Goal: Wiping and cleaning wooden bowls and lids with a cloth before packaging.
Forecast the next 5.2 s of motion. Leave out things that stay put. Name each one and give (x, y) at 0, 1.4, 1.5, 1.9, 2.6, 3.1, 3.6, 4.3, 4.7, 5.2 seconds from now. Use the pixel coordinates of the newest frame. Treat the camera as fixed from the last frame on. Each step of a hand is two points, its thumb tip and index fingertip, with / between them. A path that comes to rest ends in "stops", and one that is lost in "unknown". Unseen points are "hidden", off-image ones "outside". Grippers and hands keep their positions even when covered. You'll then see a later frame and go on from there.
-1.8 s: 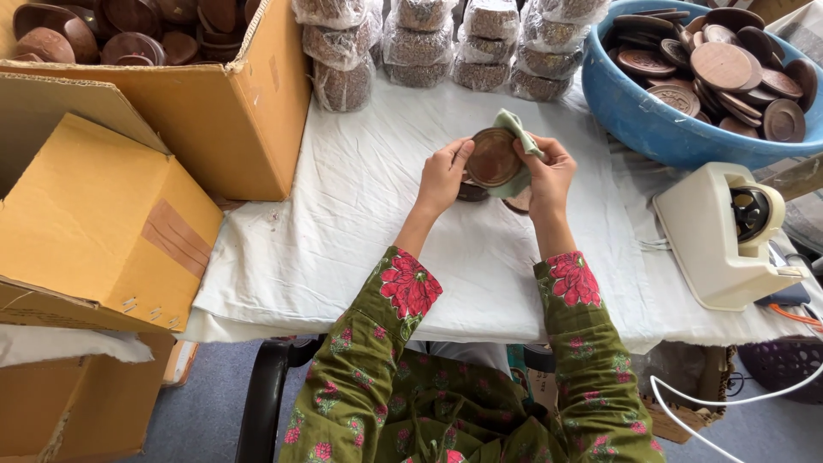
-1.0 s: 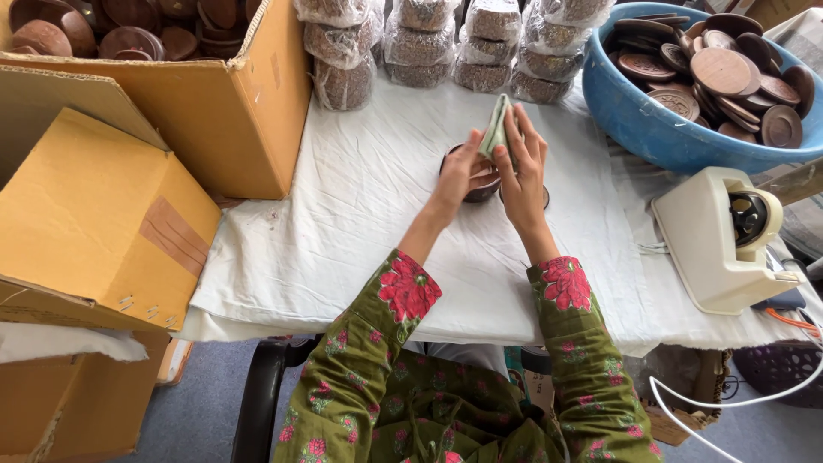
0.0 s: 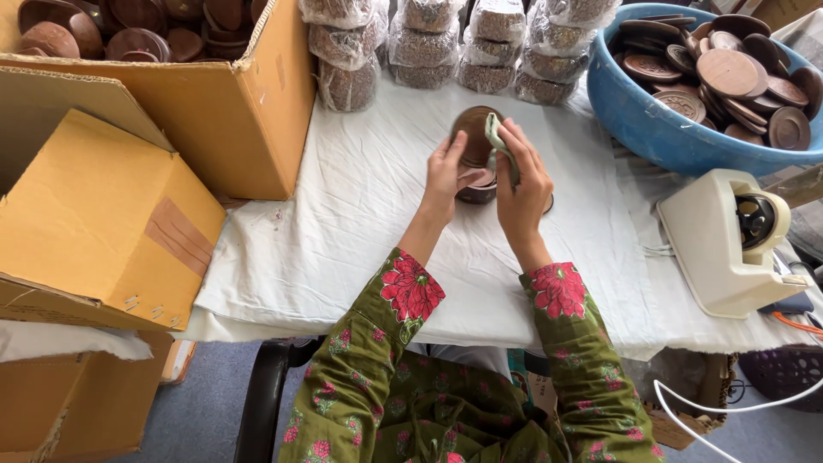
pale green cloth: (496, 139) (480, 153) (493, 151) (494, 155) (490, 161) (482, 170) (471, 172) (536, 147) (559, 150) (521, 179)
reddish-brown wooden disc: (475, 135) (475, 132) (487, 139) (476, 136) (488, 142) (479, 144) (476, 145) (465, 155) (463, 170) (463, 170)
light brown wooden disc: (545, 202) (545, 202) (545, 202) (545, 202) (545, 202) (545, 202) (545, 202) (545, 202) (545, 202) (501, 195)
left hand: (461, 133)/(475, 132) (455, 129)/(478, 131) (469, 134)/(489, 135) (457, 129)/(480, 135) (470, 138)/(486, 148) (461, 133)/(481, 142) (461, 137)/(477, 145) (441, 137)/(448, 127) (461, 146)/(458, 143) (446, 135)/(449, 137)
right hand: (502, 152)/(504, 129) (498, 162)/(481, 144) (509, 160)/(491, 139) (511, 161)/(489, 147) (514, 163)/(494, 150) (505, 167)/(486, 160) (497, 167)/(478, 161) (548, 152)/(536, 148) (568, 157)/(562, 145) (500, 201)/(527, 166)

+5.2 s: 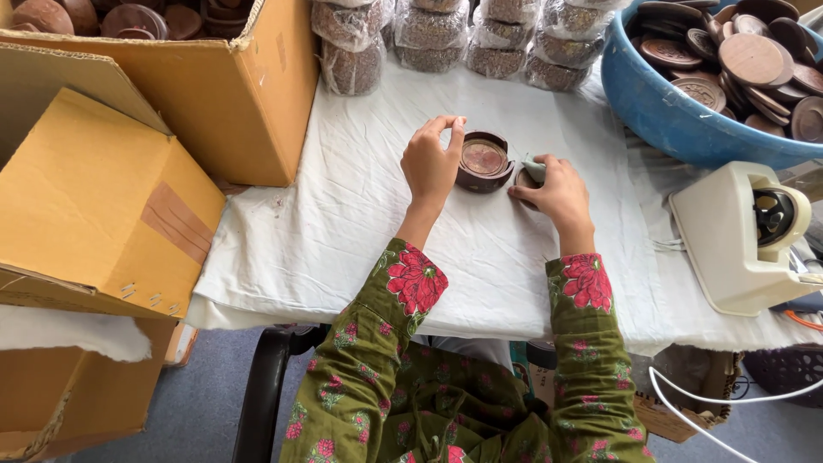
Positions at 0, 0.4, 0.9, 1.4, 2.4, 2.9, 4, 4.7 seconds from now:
pale green cloth: (532, 168) (555, 159) (492, 139) (516, 133) (515, 131) (516, 131) (523, 127) (516, 128)
light brown wooden disc: (529, 188) (520, 179) (505, 163) (508, 159) (497, 163) (503, 162) (491, 133) (483, 101)
left hand: (458, 122)/(461, 123) (456, 118)/(463, 121) (466, 121)/(496, 130) (486, 131)/(507, 134) (488, 135)/(509, 133) (491, 136)/(512, 134) (469, 117)/(484, 108) (462, 116)/(457, 110)
right hand: (510, 191)/(540, 155) (534, 169)/(558, 158) (507, 148)/(504, 129) (526, 147)/(517, 125) (516, 150)/(507, 130) (523, 146)/(517, 131) (523, 131)/(525, 116) (524, 131)/(522, 116)

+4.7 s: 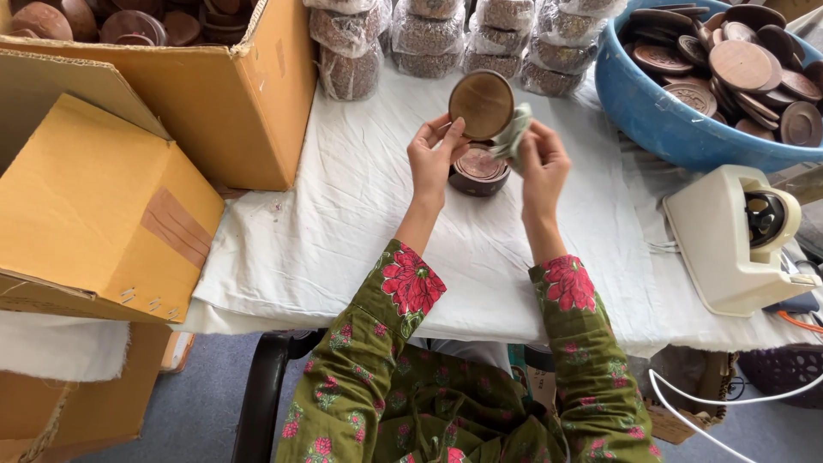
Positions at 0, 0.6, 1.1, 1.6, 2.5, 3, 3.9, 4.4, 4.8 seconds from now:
pale green cloth: (513, 132) (548, 133) (546, 134) (600, 145) (603, 137) stops
light brown wooden disc: (481, 105) (477, 155) (479, 159) (479, 159) (484, 158) (484, 157) (482, 158) (491, 169) (488, 157)
left hand: (459, 121)/(455, 114) (469, 148)/(461, 144) (479, 155)/(468, 140) (441, 126)/(442, 121) (481, 165)/(463, 125) (476, 190)/(456, 122) (459, 148)/(451, 145) (463, 159)/(452, 164) (450, 140)/(446, 133)
right hand: (521, 135)/(519, 121) (564, 131)/(561, 122) (563, 136)/(562, 125) (612, 158)/(627, 148) (516, 153)/(515, 132) (508, 157)/(509, 149) (515, 158)/(510, 150) (524, 152)/(517, 159) (527, 163)/(523, 159)

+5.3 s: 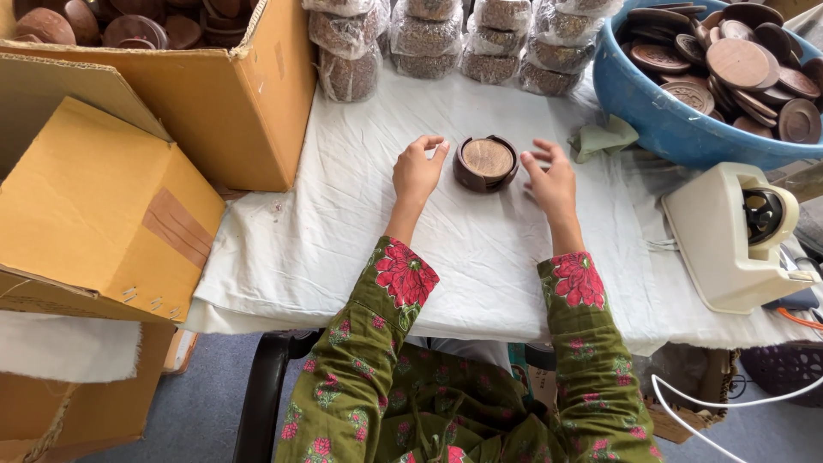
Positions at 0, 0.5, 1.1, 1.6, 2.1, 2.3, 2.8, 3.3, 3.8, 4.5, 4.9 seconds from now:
clear plastic wrap: hidden hidden hidden hidden hidden hidden hidden hidden (606, 372) (547, 370) hidden
left hand: (446, 141)/(439, 140) (453, 148)/(452, 136) (451, 136)/(456, 125) (451, 133)/(455, 124) (451, 134)/(457, 125) (450, 134)/(456, 126) (450, 135)/(455, 127) (452, 135)/(458, 129) (455, 136)/(461, 129) stops
right hand: (525, 154)/(536, 140) (653, 187)/(680, 170) (584, 363)/(583, 358) (604, 369)/(623, 365) (632, 342)/(653, 350) (697, 344)/(725, 348) (611, 362)/(635, 359) (647, 319)/(658, 323) (642, 339)/(632, 334) (583, 362)/(577, 350) (628, 340)/(641, 332)

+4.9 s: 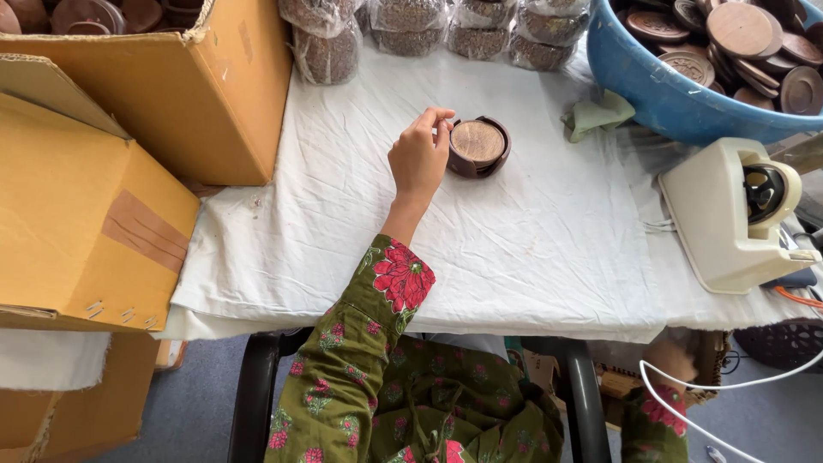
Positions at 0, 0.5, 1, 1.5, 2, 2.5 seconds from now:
right hand: (620, 319)/(634, 311) (625, 318)/(634, 316) (609, 332)/(625, 319) (668, 326)/(688, 320) (621, 360)/(649, 337) (612, 346)/(641, 348)

